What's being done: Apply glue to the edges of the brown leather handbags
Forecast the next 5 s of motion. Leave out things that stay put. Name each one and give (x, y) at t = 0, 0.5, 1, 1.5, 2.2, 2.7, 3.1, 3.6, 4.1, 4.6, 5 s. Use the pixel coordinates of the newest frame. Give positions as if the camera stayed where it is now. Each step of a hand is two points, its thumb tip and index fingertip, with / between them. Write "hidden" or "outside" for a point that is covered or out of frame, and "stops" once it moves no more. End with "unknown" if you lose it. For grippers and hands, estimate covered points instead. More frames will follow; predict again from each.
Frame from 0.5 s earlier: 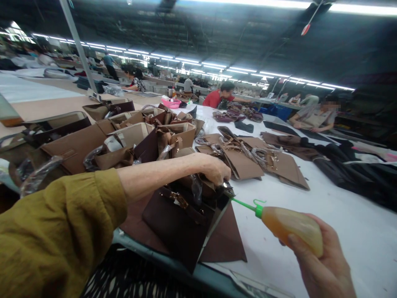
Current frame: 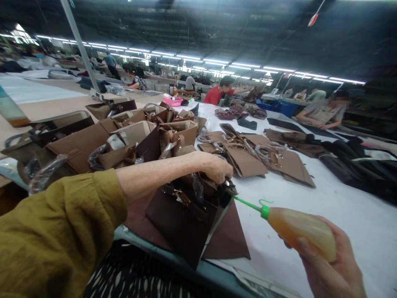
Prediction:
glue squeeze bottle with green nozzle: (299, 230) (289, 235) (280, 240) (269, 247) (255, 257) (262, 262) (276, 248) (258, 219) (254, 212) (251, 218) (253, 219)
dark brown leather handbag with plastic-wrapped handles: (189, 211) (189, 212) (189, 212) (189, 215) (190, 213) (190, 210) (192, 209) (188, 205) (186, 204) (181, 211) (178, 212)
left hand: (216, 182)/(219, 187) (215, 183)/(218, 188) (214, 182)/(217, 188) (214, 183)/(217, 188) (213, 185)/(218, 191) (212, 185)/(217, 192) (224, 190)/(227, 190) (198, 180)/(207, 183) (193, 184)/(204, 187) (186, 194)/(202, 192) (187, 205)/(201, 199)

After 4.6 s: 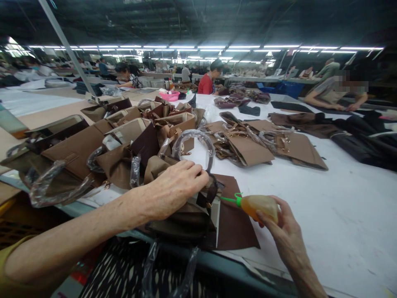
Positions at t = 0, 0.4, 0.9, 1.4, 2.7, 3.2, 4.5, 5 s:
glue squeeze bottle with green nozzle: (258, 208) (260, 208) (258, 217) (260, 221) (269, 257) (268, 262) (269, 272) (272, 280)
dark brown leather handbag with plastic-wrapped handles: (181, 207) (177, 208) (175, 213) (175, 214) (176, 217) stops
left hand: (185, 189)/(202, 185) (186, 200)/(202, 192) (185, 209)/(200, 197) (189, 211)/(199, 201) (188, 219)/(198, 205) (187, 220)/(198, 206) (185, 222)/(198, 207) (185, 224)/(198, 208)
right hand: (260, 209)/(267, 199) (261, 207)/(267, 199) (258, 216)/(265, 206) (261, 218)/(267, 210) (272, 256)/(272, 237) (270, 258)/(271, 241) (271, 269)/(269, 251) (276, 270)/(270, 262)

